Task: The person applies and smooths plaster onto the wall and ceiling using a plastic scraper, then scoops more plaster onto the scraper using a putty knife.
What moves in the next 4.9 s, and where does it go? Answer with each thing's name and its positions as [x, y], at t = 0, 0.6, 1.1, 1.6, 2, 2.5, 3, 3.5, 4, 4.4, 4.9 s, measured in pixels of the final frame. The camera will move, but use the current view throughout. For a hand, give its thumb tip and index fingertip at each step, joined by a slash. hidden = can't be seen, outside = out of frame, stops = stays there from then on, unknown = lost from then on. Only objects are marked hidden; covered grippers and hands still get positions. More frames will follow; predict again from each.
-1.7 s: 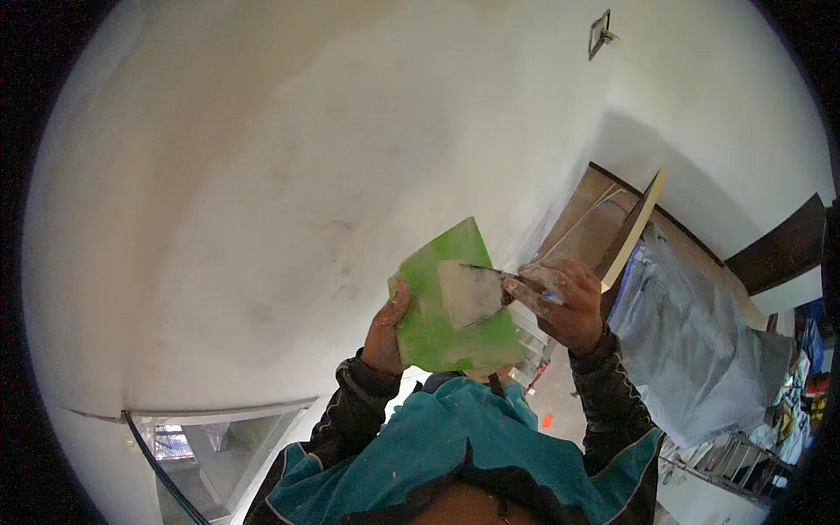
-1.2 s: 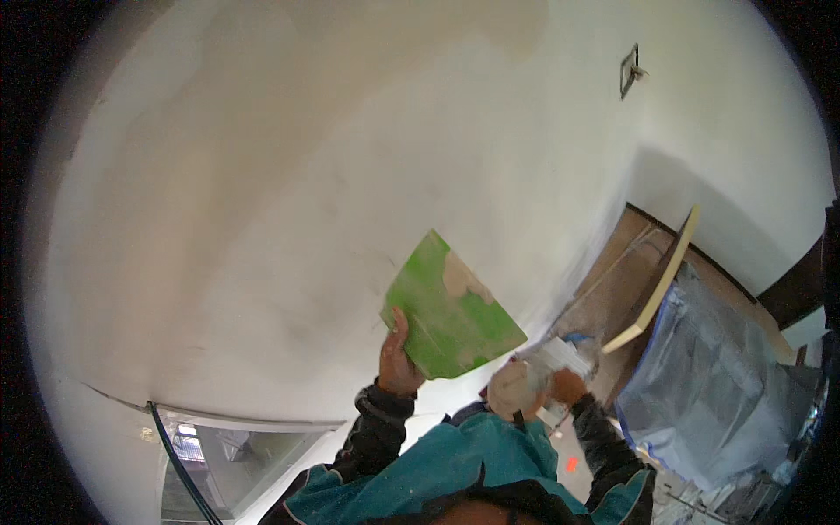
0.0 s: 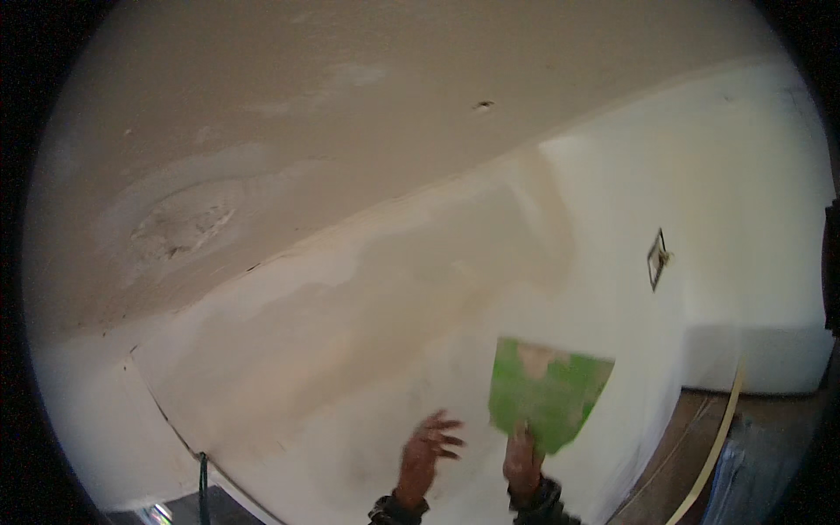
green plastic scraper: [546, 391] [386, 191] [391, 204] [493, 243] [411, 168] [466, 180] [458, 179] [544, 236] [509, 207] [392, 213] [500, 191]
left hand: [437, 434]/[444, 416] [315, 446]/[309, 427] [327, 437]/[322, 426] [327, 446]/[322, 434] [312, 458]/[307, 447] [310, 461]/[306, 450] [312, 464]/[310, 453] [312, 464]/[307, 451] [313, 471]/[309, 456] [315, 476]/[305, 462] [321, 475]/[313, 460]
right hand: [503, 435]/[507, 410] [391, 241]/[428, 181] [396, 249]/[438, 181] [421, 296]/[439, 252] [396, 227]/[438, 168] [438, 246]/[491, 173] [430, 256]/[491, 172] [624, 248]/[587, 203] [448, 264]/[514, 178] [391, 251]/[421, 196] [421, 254]/[457, 171]

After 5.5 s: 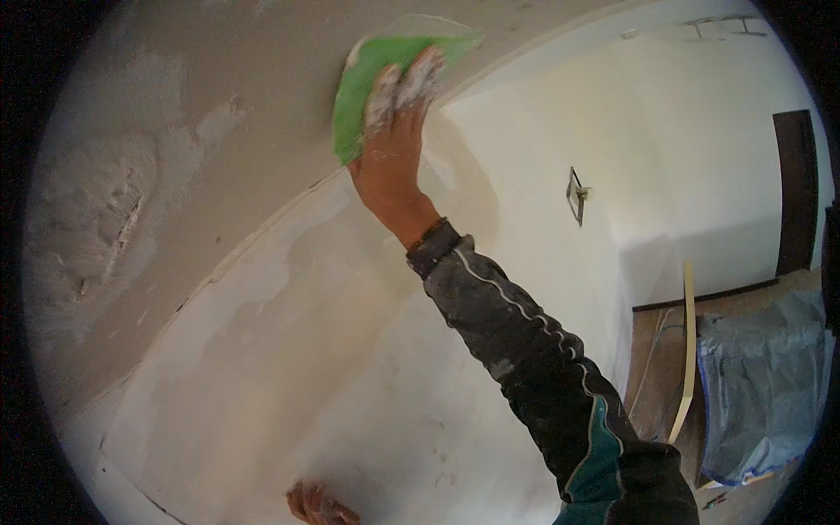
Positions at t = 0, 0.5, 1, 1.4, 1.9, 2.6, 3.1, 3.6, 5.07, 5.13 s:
green plastic scraper: [374, 81] [471, 93] [335, 191] [458, 173] [280, 359] [194, 287] [142, 345] [210, 331] [257, 255] [269, 255]
left hand: [327, 497]/[313, 484] [316, 500]/[304, 487] [325, 500]/[303, 487] [333, 513]/[318, 501] [341, 506]/[330, 497] stops
right hand: [356, 131]/[381, 67] [428, 144]/[464, 85] [332, 229]/[305, 195] [405, 262]/[401, 226] [239, 417]/[197, 390] [211, 307]/[160, 306] [144, 460]/[86, 326] [215, 352]/[156, 361] [252, 303]/[195, 299] [276, 293]/[226, 285]

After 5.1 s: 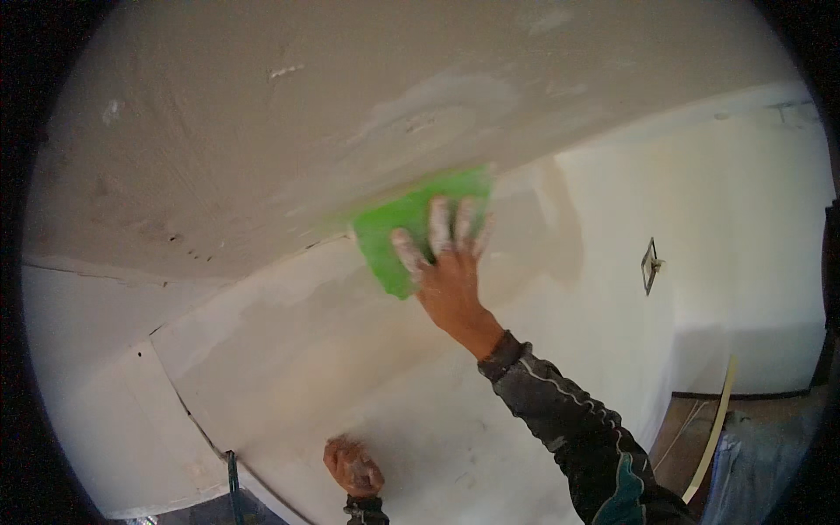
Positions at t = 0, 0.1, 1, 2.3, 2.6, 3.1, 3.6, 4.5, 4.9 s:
green plastic scraper: [417, 223] [431, 225] [459, 207] [461, 216] [289, 220] [358, 175] [482, 187] [517, 253] [527, 431]
left hand: [369, 457]/[363, 447] [370, 457]/[364, 446] [365, 457]/[359, 444] [367, 459]/[360, 445] [368, 454]/[359, 441] [365, 457]/[362, 446] [365, 456]/[363, 444] [363, 456]/[355, 445] [484, 489]/[493, 466]
right hand: [393, 257]/[364, 235] [418, 255]/[402, 232] [382, 317]/[484, 224] [382, 288]/[458, 193] [286, 273]/[281, 211] [357, 217]/[315, 198] [398, 261]/[496, 169] [488, 298]/[509, 262] [527, 457]/[526, 446]

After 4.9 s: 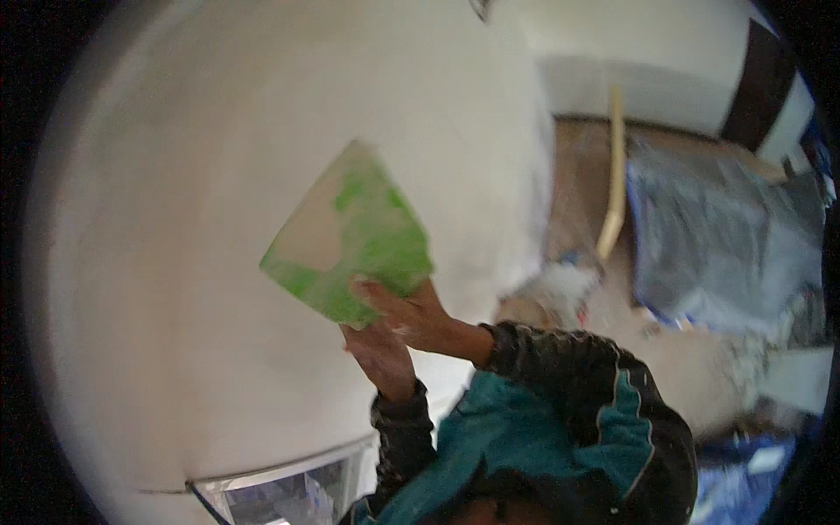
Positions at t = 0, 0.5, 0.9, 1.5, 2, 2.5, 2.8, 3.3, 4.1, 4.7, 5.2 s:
green plastic scraper: [349, 239] [399, 295] [434, 325] [379, 291] [365, 289] [430, 311] [353, 292] [436, 307] [345, 261] [349, 296] [385, 318]
metal putty knife: hidden [527, 312] [525, 304] [519, 278] [497, 270] [416, 235] [444, 264] [448, 218] [517, 209] [439, 251] [467, 267]
left hand: [351, 336]/[353, 289] [380, 322]/[377, 304] [416, 350]/[415, 328] [365, 323]/[356, 303] [355, 324]/[341, 307] [421, 327]/[410, 316] [358, 331]/[341, 320] [397, 316]/[405, 298] [314, 304]/[324, 274] [350, 351]/[323, 329] [380, 360]/[365, 336]
right hand: [369, 278]/[362, 259] [528, 303]/[529, 294] [540, 336]/[541, 326] [555, 300]/[541, 279] [530, 295]/[512, 274] [471, 260]/[451, 240] [485, 286]/[465, 266] [470, 245]/[466, 210] [547, 240]/[537, 190] [485, 275]/[455, 225] [517, 293]/[489, 235]

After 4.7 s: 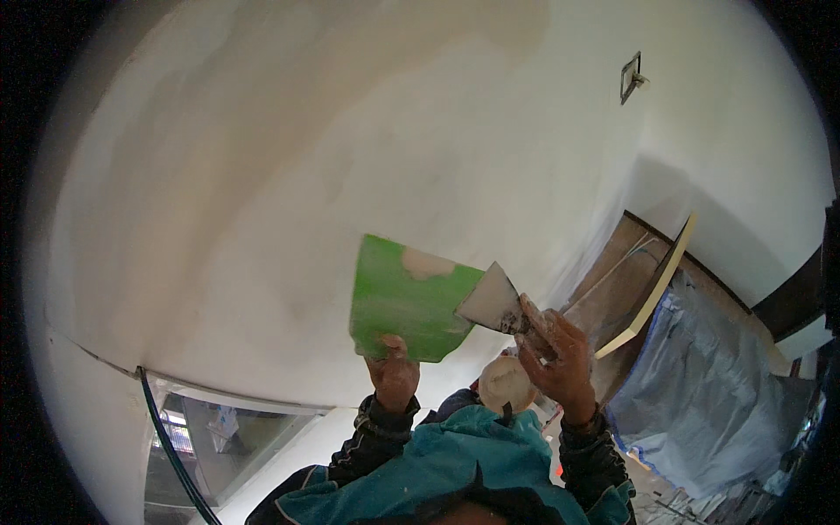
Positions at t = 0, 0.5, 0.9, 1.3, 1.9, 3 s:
green plastic scraper: [409, 299] [425, 330] [412, 326] [447, 354] [382, 363] [211, 398]
metal putty knife: [501, 307] [517, 331] [488, 343] [514, 287] [409, 289] [356, 316]
left hand: [388, 342]/[373, 312] [405, 359]/[400, 333] [391, 363]/[379, 342] [413, 355]/[429, 346] [343, 375]/[358, 355] [241, 434]/[219, 411]
right hand: [523, 340]/[525, 296] [540, 366]/[547, 319] [515, 377]/[511, 337] [523, 324]/[531, 291] [430, 316]/[430, 295] [374, 323]/[366, 316]

